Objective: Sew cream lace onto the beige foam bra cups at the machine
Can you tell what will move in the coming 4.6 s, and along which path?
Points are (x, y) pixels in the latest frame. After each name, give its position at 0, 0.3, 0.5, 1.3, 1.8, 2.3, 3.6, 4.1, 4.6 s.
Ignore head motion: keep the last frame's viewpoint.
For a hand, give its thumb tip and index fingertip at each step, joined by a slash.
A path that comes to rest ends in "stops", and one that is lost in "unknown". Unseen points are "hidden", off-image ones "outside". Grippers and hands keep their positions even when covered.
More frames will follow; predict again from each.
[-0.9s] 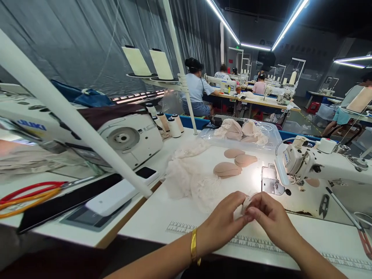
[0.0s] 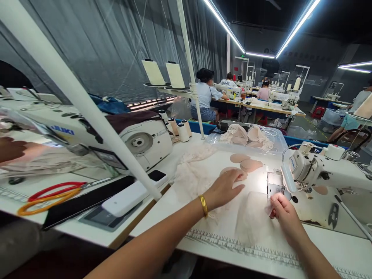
sheer cream lace piece: (253, 217) (256, 215) (255, 214) (257, 218) (266, 210) (273, 204) (276, 204) (277, 203) (274, 187)
beige foam bra cup: (239, 157) (239, 157) (242, 157) (263, 199) (265, 198) (274, 198) (278, 199) (278, 198) (276, 185)
left hand: (244, 186)/(244, 179) (232, 176)/(237, 173) (237, 164)/(242, 158) (264, 206)/(266, 195) (257, 201)/(256, 198) (267, 202)/(263, 205) (275, 199)/(273, 199) (276, 197)/(278, 197) (266, 187)/(272, 188)
right hand: (272, 195)/(271, 207) (272, 194)/(271, 203) (271, 194)/(269, 204) (267, 204)/(267, 209) (284, 204)/(274, 204) (286, 203)/(274, 201) (289, 205)/(281, 204) (289, 203)/(283, 204) (287, 200)/(283, 202)

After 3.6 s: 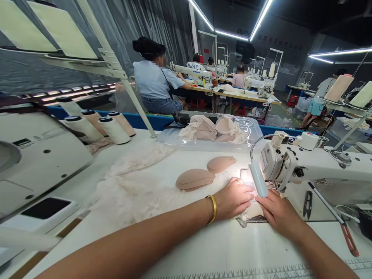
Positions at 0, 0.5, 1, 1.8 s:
sheer cream lace piece: (252, 208) (252, 207) (249, 188) (232, 229)
beige foam bra cup: (253, 203) (253, 202) (249, 188) (236, 243)
left hand: (250, 203)/(248, 202) (251, 200)/(254, 199) (240, 190)/(247, 189) (231, 206)/(229, 205)
right hand: (266, 206)/(257, 206) (265, 204)/(259, 206) (263, 202)/(259, 205) (250, 248)/(253, 221)

